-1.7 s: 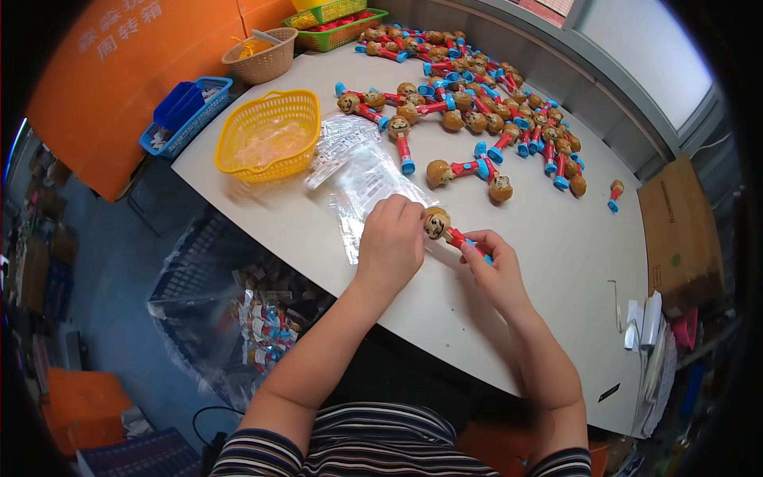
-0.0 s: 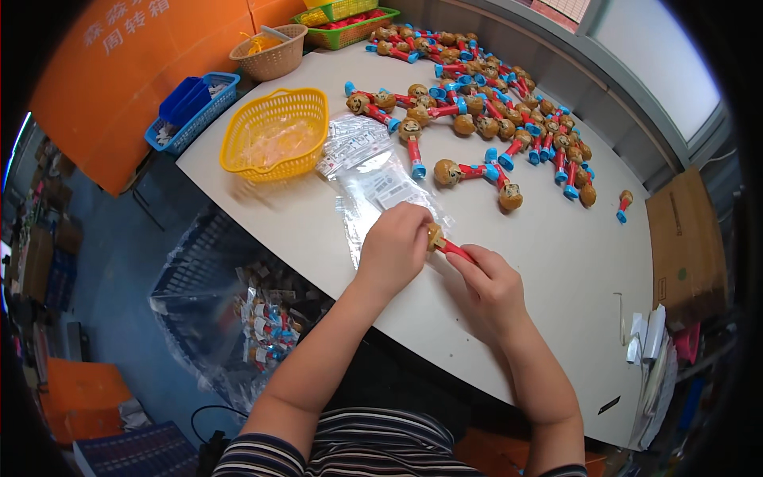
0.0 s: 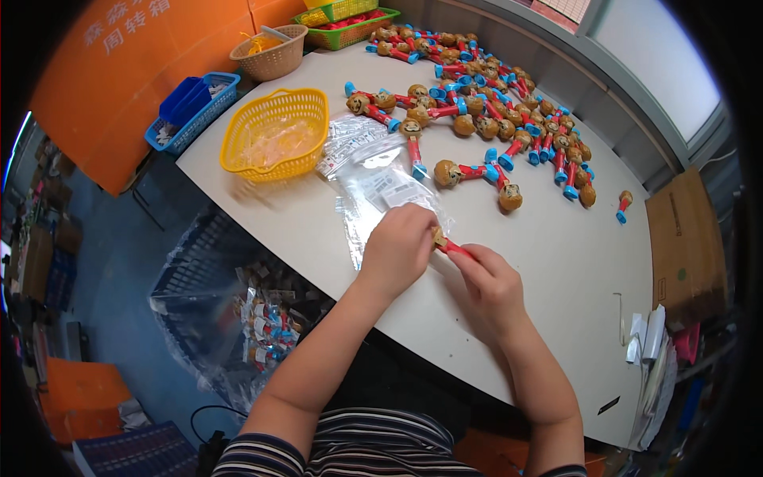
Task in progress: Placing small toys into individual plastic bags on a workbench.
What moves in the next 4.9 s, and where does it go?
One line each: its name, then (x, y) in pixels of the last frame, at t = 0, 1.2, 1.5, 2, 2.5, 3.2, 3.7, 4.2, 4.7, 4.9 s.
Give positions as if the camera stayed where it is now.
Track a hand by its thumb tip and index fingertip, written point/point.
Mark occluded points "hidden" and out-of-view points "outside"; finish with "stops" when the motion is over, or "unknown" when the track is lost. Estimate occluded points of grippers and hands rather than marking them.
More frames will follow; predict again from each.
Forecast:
monkey-head toy with red handle: (449, 247) (452, 263) (441, 247) (440, 247) (440, 228) (442, 225) stops
clear plastic bag with label: (390, 185) (398, 204) (402, 209) (420, 213) (443, 223) (444, 217) stops
left hand: (426, 232)/(429, 221) (440, 259)/(446, 256) (435, 265)/(442, 262) (435, 270)/(442, 267) (438, 285)/(445, 283) (463, 292)/(463, 286) (437, 289)/(436, 287) (276, 104)/(274, 105) (343, 171)/(354, 146) (406, 264)/(439, 250)
right hand: (461, 264)/(455, 249) (456, 283)/(457, 250) (456, 282)/(463, 262) (452, 281)/(469, 240) (453, 276)/(467, 243) (464, 272)/(457, 283) (465, 266)/(459, 276) (470, 271)/(465, 284) (471, 280)/(469, 284) (487, 287)/(485, 268)

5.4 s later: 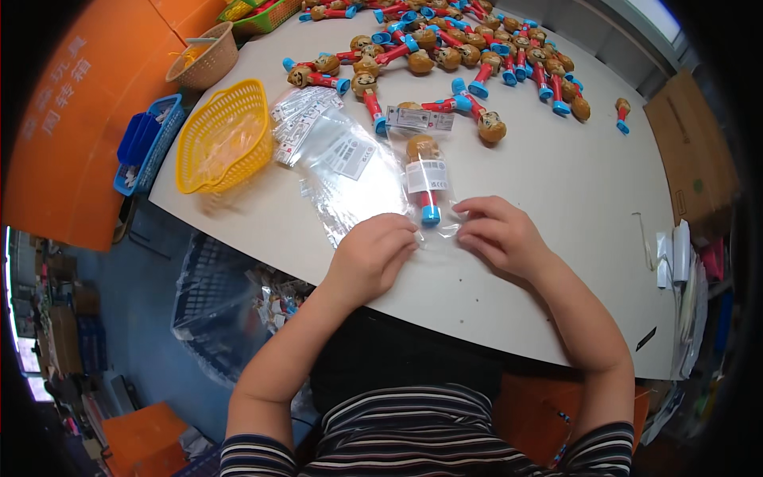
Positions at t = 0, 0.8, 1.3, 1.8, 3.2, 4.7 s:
monkey-head toy with red handle: (426, 180) (428, 187) (270, 244) (274, 303) hidden hidden
clear plastic bag with label: (427, 174) (426, 179) (266, 242) (266, 297) hidden hidden
monkey-head toy with red handle: (429, 109) (429, 109) (429, 109) (429, 109) (429, 109) (461, 211)
clear plastic bag with label: hidden hidden (368, 176) (368, 176) (376, 181) (386, 156)
left hand: (412, 247)/(410, 238) (435, 210)/(394, 178) (298, 271)/(246, 251) (269, 306)/(251, 303) (392, 216)/(388, 211) (436, 189)/(431, 185)
right hand: (470, 239)/(468, 235) (466, 225)/(470, 232) (482, 229)/(487, 236) (474, 227)/(476, 235) (413, 214)/(421, 229) (473, 227)/(472, 210)

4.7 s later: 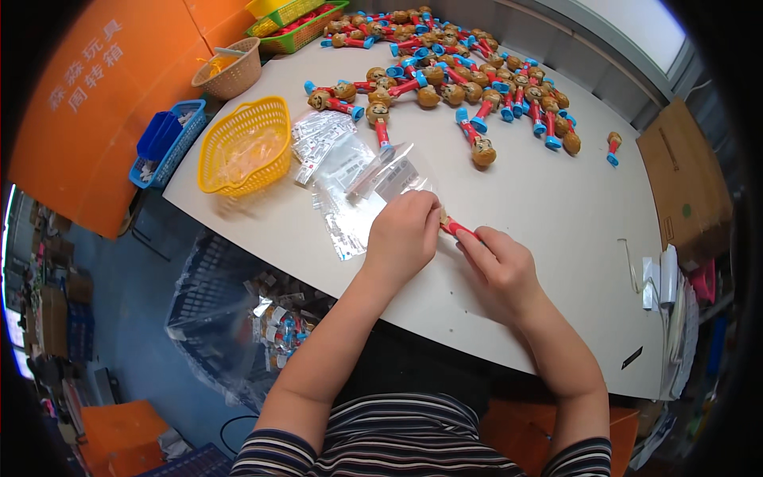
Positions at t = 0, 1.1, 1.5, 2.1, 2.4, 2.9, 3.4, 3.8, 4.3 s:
monkey-head toy with red handle: (455, 229) (474, 236) (446, 225) (408, 210) (413, 205) (426, 213) (429, 207) stops
clear plastic bag with label: (393, 179) (404, 175) (390, 172) (395, 193) (410, 196) (432, 207) (434, 203) (438, 201) (432, 204)
left hand: (434, 210)/(430, 207) (467, 216)/(466, 210) (460, 214)/(459, 206) (445, 243)/(443, 237) (447, 256)/(449, 246) (445, 266)/(447, 259) (464, 273)/(465, 261) (465, 274)/(468, 263) (394, 265)/(394, 267)
right hand: (466, 246)/(465, 231) (470, 236)/(474, 218) (462, 244)/(466, 211) (462, 251)/(464, 234) (454, 246)/(456, 204) (470, 256)/(471, 235) (471, 249)/(457, 258) stops

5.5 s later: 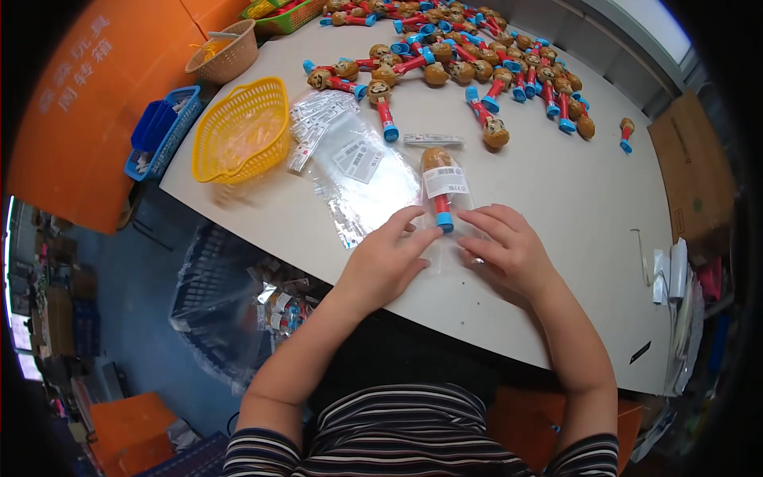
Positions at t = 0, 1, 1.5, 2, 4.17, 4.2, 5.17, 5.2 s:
monkey-head toy with red handle: (441, 191) (451, 204) (332, 232) (280, 307) hidden hidden hidden hidden
clear plastic bag with label: (444, 186) (451, 199) (335, 223) (272, 301) hidden hidden hidden hidden
monkey-head toy with red handle: (486, 119) (486, 119) (486, 119) (486, 119) (472, 150) (470, 149) (486, 188) (480, 195)
clear plastic bag with label: hidden hidden (386, 179) (386, 179) (389, 195) (387, 194) (378, 177) (377, 178)
left hand: (425, 264)/(436, 235) (440, 234)/(417, 219) (343, 279)/(296, 246) (278, 297)/(266, 292) (411, 233)/(411, 228) (410, 233)/(410, 228) (400, 210)/(398, 201) (402, 210)/(400, 201)
right hand: (473, 254)/(466, 240) (473, 238)/(487, 236) (491, 242)/(497, 232) (493, 224)/(497, 228) (476, 153)/(478, 139) (473, 159)/(476, 147) (506, 194)/(505, 211) (505, 197)/(503, 214)

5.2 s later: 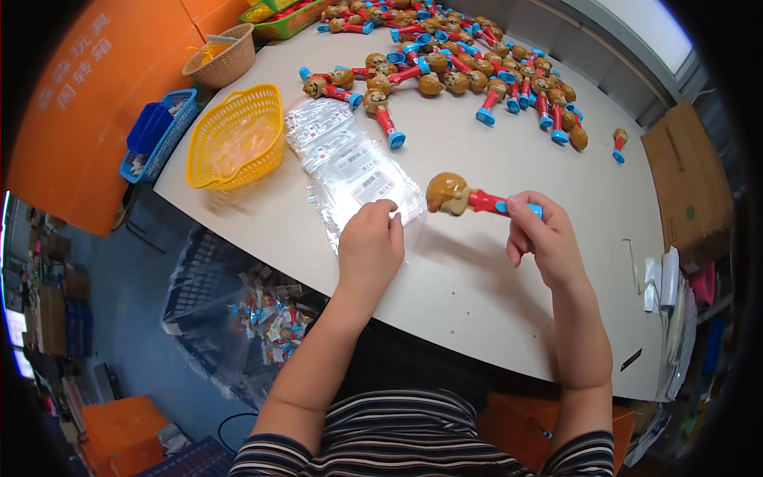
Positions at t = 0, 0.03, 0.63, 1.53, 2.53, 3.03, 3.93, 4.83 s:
monkey-head toy with red handle: (479, 200) (473, 207) (446, 231) (436, 232) (450, 216) (433, 230) (440, 221) (437, 239)
clear plastic bag with label: (373, 187) (372, 188) (367, 180) (337, 187) (335, 208) (350, 177) (389, 167) (366, 186)
left hand: (394, 221)/(392, 212) (396, 220)/(394, 212) (394, 216)/(391, 211) (404, 202)/(405, 197) (403, 213)/(401, 210) (400, 204)/(398, 201) (423, 215)/(419, 207) (432, 232)/(430, 220)
right hand: (498, 206)/(497, 223) (497, 209)/(495, 226) (463, 232)/(463, 241) (447, 251)/(453, 236) (480, 213)/(466, 216) (442, 251)/(446, 230) (452, 235)/(444, 233) (454, 263)/(445, 229)

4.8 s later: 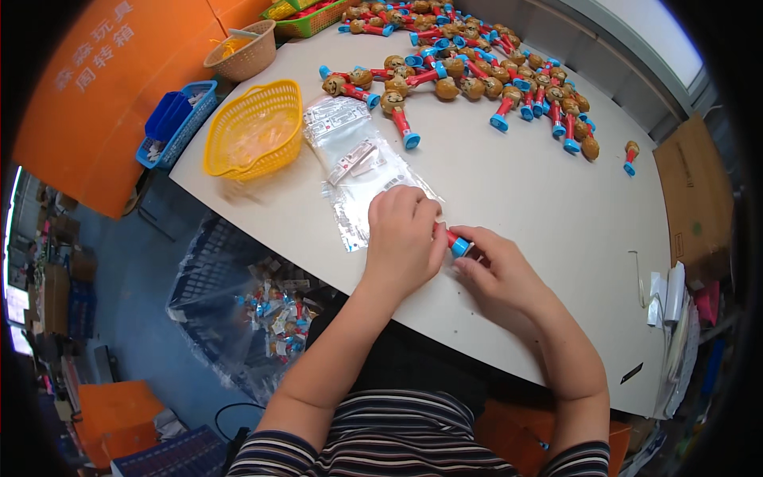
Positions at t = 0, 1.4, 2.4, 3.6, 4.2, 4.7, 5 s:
monkey-head toy with red handle: (446, 237) (446, 201) (444, 204) (441, 204) stops
clear plastic bag with label: (379, 182) (447, 198) stops
left hand: (441, 231)/(440, 218) (440, 262)/(449, 242) (470, 270)/(475, 257) (466, 270)/(472, 258) (244, 150)/(252, 153) (336, 189)/(339, 170) (439, 265)/(461, 246)
right hand: (461, 262)/(454, 229) (475, 248)/(477, 232) (482, 246)/(480, 225) (478, 246)/(474, 230) (483, 247)/(479, 228) (484, 248)/(480, 226) (497, 270)/(487, 221)

